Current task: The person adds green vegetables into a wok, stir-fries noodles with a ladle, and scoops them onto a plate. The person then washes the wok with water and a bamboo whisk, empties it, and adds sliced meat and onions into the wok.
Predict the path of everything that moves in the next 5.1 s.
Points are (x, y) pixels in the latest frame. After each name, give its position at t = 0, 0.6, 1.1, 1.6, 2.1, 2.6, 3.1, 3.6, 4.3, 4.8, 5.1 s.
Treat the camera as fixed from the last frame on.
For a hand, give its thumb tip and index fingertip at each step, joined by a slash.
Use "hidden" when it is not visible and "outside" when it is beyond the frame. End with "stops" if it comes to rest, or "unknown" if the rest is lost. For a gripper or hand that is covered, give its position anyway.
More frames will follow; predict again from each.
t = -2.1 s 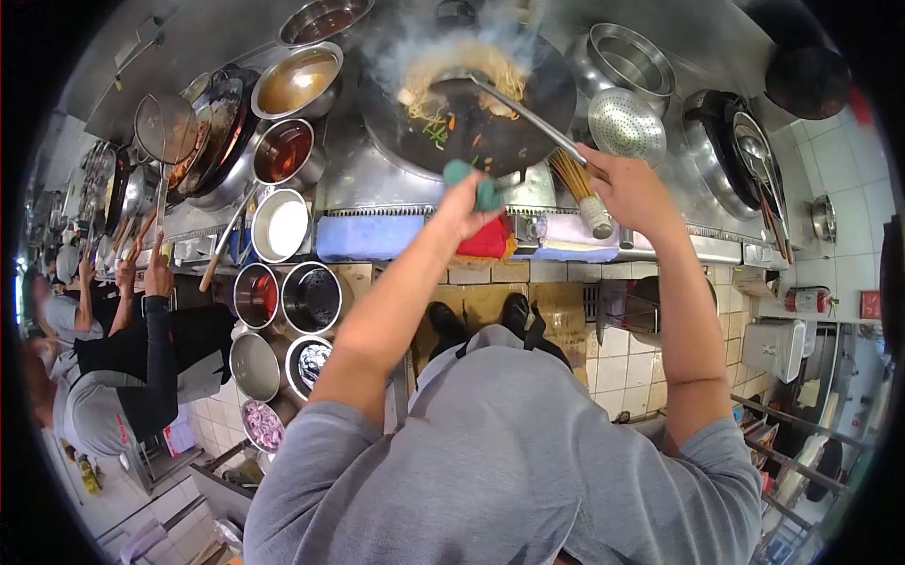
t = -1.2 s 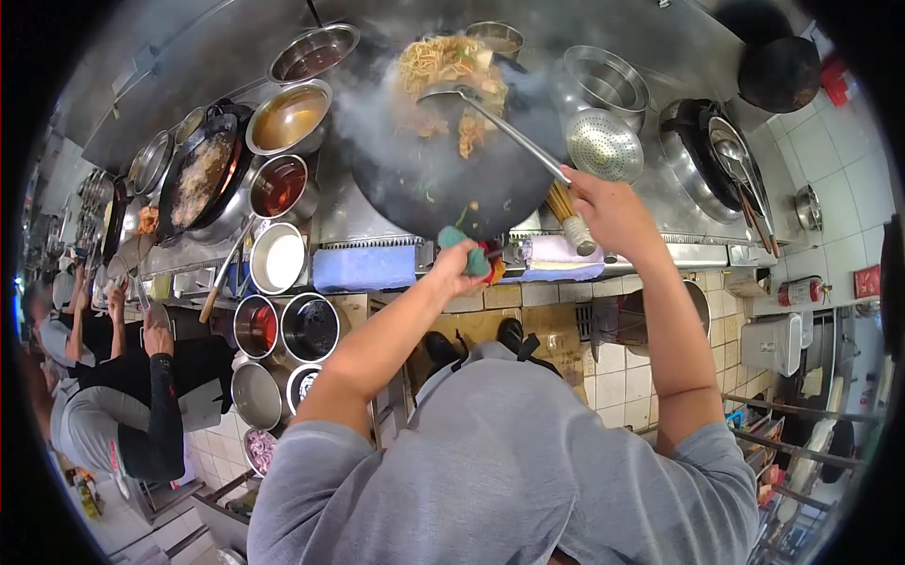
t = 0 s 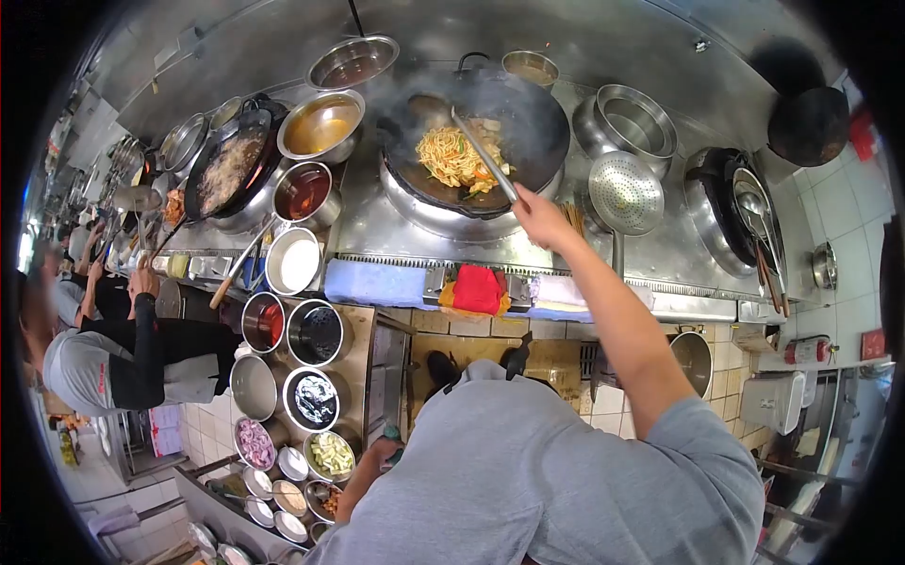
black wok: (474, 144) (474, 144) (476, 138) (473, 159) (476, 174) (478, 159) (475, 143) stops
long steel ladle: (477, 148) (490, 178) (547, 212) (517, 178) (565, 243) (545, 191) (536, 158) (476, 150) (492, 169) (530, 151) (515, 151)
green cloth: (392, 441) (422, 315) (466, 207) (472, 246) (475, 252) (476, 245) (463, 296) (394, 420) (445, 282) (425, 332) (406, 344)
stir-fried noodles with vegetables: (460, 155) (468, 161) (469, 161) (467, 137) (464, 176) (468, 123) (470, 141) (462, 153) (477, 160) stops
left hand: (406, 444)/(403, 446) (428, 309)/(437, 308) (471, 195)/(475, 198) (482, 235)/(487, 239) (483, 226)/(493, 232) (485, 232)/(488, 233) (475, 296)/(476, 296) (406, 425)/(404, 425) (449, 279)/(460, 281) (433, 329)/(438, 330) (414, 340)/(419, 340)
right hand: (517, 208)/(517, 182) (542, 241)/(542, 215) (601, 324)/(607, 293) (588, 251)/(574, 218) (671, 324)/(651, 288) (620, 280)/(614, 244) (546, 235)/(557, 213) (518, 207)/(515, 186) (533, 221)/(532, 197) (562, 230)/(568, 202) (571, 226)/(571, 197)

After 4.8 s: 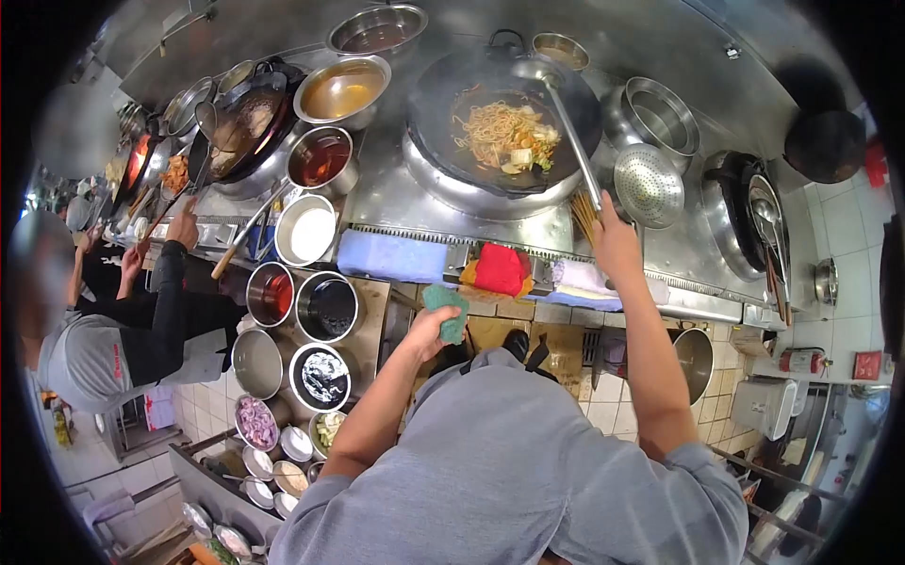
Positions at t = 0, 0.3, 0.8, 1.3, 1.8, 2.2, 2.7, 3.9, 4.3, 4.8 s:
black wok: (505, 123) (505, 123) (505, 123) (505, 123) (505, 123) (504, 115) (500, 135) (506, 142) (509, 150) (501, 151)
long steel ladle: (571, 136) (552, 133) (491, 96) (368, 112) (556, 158) (581, 212) (552, 169) (629, 188) (572, 225) (524, 230)
green cloth: (447, 311) (426, 323) (406, 330) (403, 322) (479, 213) (502, 185) (498, 233) (508, 233) (486, 230) (484, 253)
stir-fried noodles with vegetables: (509, 137) (509, 137) (509, 137) (509, 137) (509, 137) (503, 119) (500, 119) (502, 119) (506, 157) (498, 145)
left hand: (457, 309)/(460, 309) (436, 319)/(440, 319) (413, 329)/(420, 323) (414, 322)/(422, 317) (480, 194)/(496, 205) (512, 174)/(515, 178) (509, 229)/(511, 230) (518, 231)/(509, 224) (496, 219)/(494, 221) (499, 252)/(497, 249)
right hand: (597, 217)/(605, 190) (602, 214)/(603, 185) (513, 164)/(516, 144) (395, 166)/(401, 143) (578, 256)/(589, 222) (645, 327)/(647, 281) (613, 259)/(605, 227) (638, 268)/(645, 244) (623, 263)/(602, 259) (545, 311)/(538, 295)

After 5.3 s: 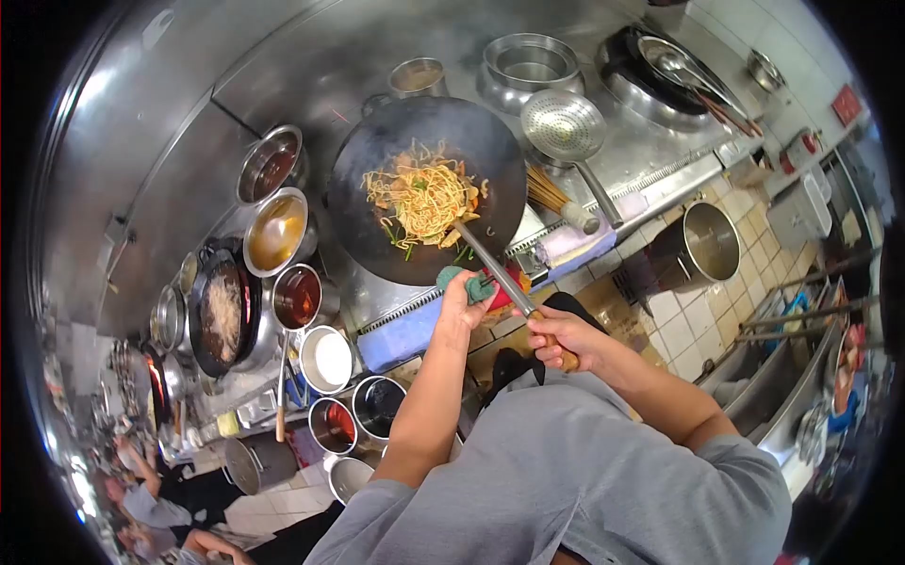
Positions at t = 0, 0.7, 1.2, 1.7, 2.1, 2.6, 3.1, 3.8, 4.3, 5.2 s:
black wok: (427, 191) (642, 287) (733, 375) (757, 371) (753, 362) (749, 359) (747, 361) (741, 368) (737, 373) (739, 381)
long steel ladle: (488, 261) (694, 417) (730, 452) (744, 425) (750, 430) (753, 425) (753, 420) (735, 418) (738, 423) (789, 472)
green cloth: (465, 282) (584, 416) (679, 394) (708, 372) (704, 361) (700, 358) (696, 362) (690, 368) stops
stir-fried noodles with vegetables: (424, 198) (700, 325) (755, 397) (771, 373) (782, 377) (776, 375) (776, 373) (763, 374) (761, 378) (813, 418)
left hand: (477, 272)/(483, 270) (593, 413)/(595, 418) (686, 398)/(682, 397) (714, 379)/(711, 379) (712, 367)/(707, 369) (706, 367)/(701, 369) (702, 369)/(698, 373) (695, 376)/(691, 377) stops
right hand: (531, 321)/(517, 313) (694, 481)/(685, 472) (702, 490)/(701, 482) (714, 464)/(714, 453) (710, 477)/(708, 463) (719, 468)/(717, 453) (718, 464)/(717, 448) (701, 456)/(697, 442) (704, 461)/(703, 447) (749, 523)/(759, 500)

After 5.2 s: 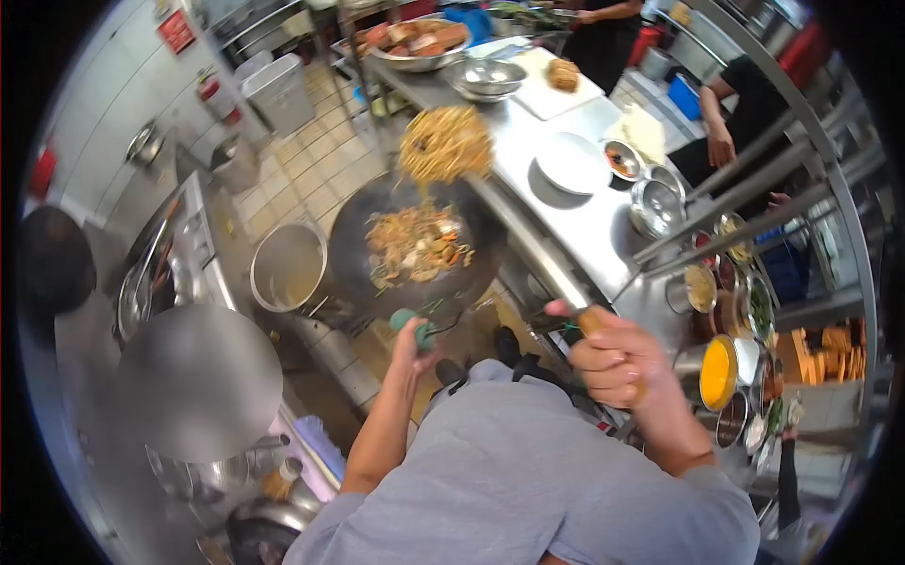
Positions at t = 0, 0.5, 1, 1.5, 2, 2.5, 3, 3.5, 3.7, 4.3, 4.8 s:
black wok: (417, 249) (424, 226) (423, 233) (414, 266) (404, 255) (391, 243) (382, 242) (371, 215) (378, 206) (380, 173) (382, 150)
long steel ladle: (520, 240) (571, 242) (642, 198) (629, 202) (556, 225) (434, 290) (446, 296) (451, 263) (430, 179) (422, 232) (464, 227)
green cloth: (413, 329) (409, 321) (409, 327) (404, 355) (410, 341) (388, 324) (386, 322) (372, 305) (386, 303) (387, 269) (387, 251)
stir-fried noodles with vegetables: (445, 144) (490, 166) (600, 132) (572, 163) stops
left hand: (422, 320)/(422, 324) (419, 312)/(418, 315) (420, 317)/(418, 319) (414, 346)/(413, 347) (416, 332)/(416, 335) (399, 316)/(401, 318) (396, 314)/(396, 315) (383, 298)/(383, 300) (397, 295)/(395, 296) (397, 260)/(395, 262) (402, 244)/(395, 246)
right hand: (599, 333)/(562, 309) (634, 324)/(602, 308) (665, 260)/(651, 247) (626, 278)/(639, 255) (583, 319)/(576, 300) (511, 341)/(498, 314) (526, 339)/(516, 313) (541, 309)/(526, 282) (488, 253)/(486, 225) (491, 315)/(487, 285) (524, 309)/(523, 279)

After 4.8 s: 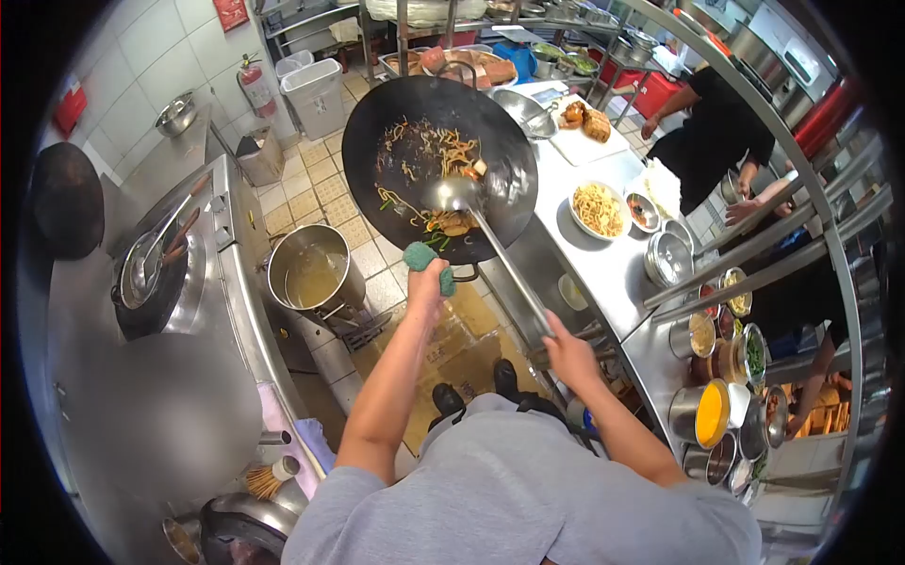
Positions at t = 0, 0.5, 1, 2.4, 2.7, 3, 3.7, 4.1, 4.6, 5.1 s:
black wok: (440, 169) (454, 174) (450, 183) (477, 147) (503, 134) (520, 119) (511, 106) (522, 104) (516, 105) (495, 105)
long steel ladle: (502, 254) (520, 263) (542, 240) (543, 177) (598, 204) (578, 205) (546, 204) (546, 127) (528, 157) (569, 204)
green cloth: (428, 266) (440, 265) (431, 279) (454, 249) (468, 226) (501, 210) (461, 172) (464, 167) (458, 166) (432, 166)
left hand: (444, 261)/(437, 262) (452, 257)/(448, 259) (443, 273)/(441, 275) (467, 241)/(465, 242) (483, 222)/(478, 223) (513, 207)/(506, 207) (472, 170)/(469, 172) (477, 166)/(475, 169) (471, 166)/(469, 168) (444, 164)/(442, 167)
right hand: (548, 337)/(550, 310) (569, 346)/(573, 315) (600, 324)/(601, 296) (604, 259)/(601, 236) (657, 271)/(653, 251) (611, 289)/(614, 265) (597, 280)/(596, 255) (596, 207)/(599, 184) (579, 238)/(579, 218) (630, 262)/(626, 239)

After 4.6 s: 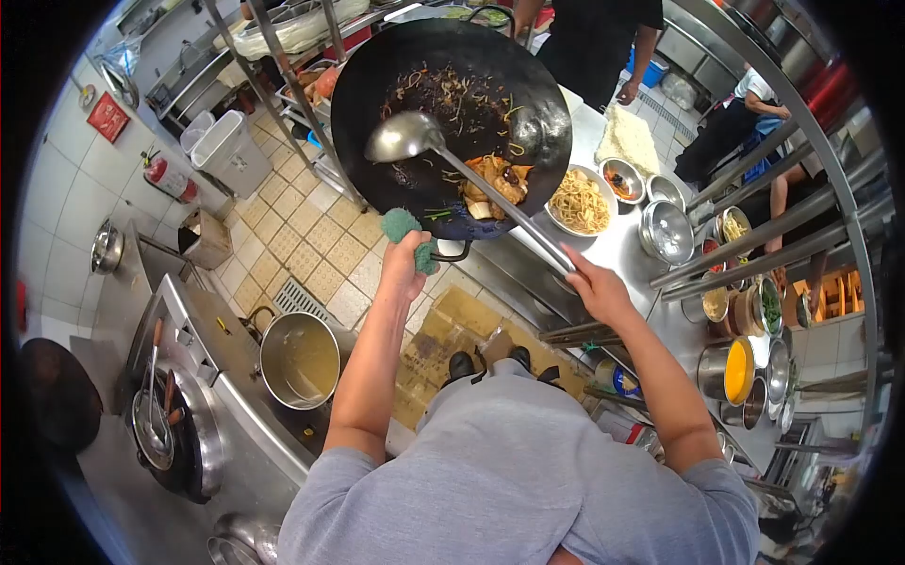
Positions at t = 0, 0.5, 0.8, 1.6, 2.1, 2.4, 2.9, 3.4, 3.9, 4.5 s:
black wok: (451, 130) (424, 140) (447, 127) (527, 105) (513, 91) (501, 84) (509, 86) (448, 240) outside outside
long steel ladle: (488, 191) (552, 229) (501, 139) (607, 232) (622, 161) (601, 230) (622, 247) (604, 236) (416, 459) outside
green cloth: (410, 237) (379, 250) (428, 244) (513, 198) (484, 196) (478, 192) (491, 179) (455, 379) outside outside
left hand: (425, 233)/(423, 233) (393, 244)/(391, 245) (443, 237)/(440, 236) (528, 193)/(522, 191) (500, 193)/(489, 188) (494, 190)/(483, 181) (504, 175)/(493, 169) (448, 359)/(455, 371) outside outside
right hand: (576, 275)/(569, 249) (637, 281)/(627, 256) (576, 229)/(573, 199) (646, 312)/(650, 289) (672, 246)/(672, 222) (640, 310)/(645, 285) (655, 338)/(662, 312) (649, 339)/(639, 314) (529, 446)/(494, 424) outside

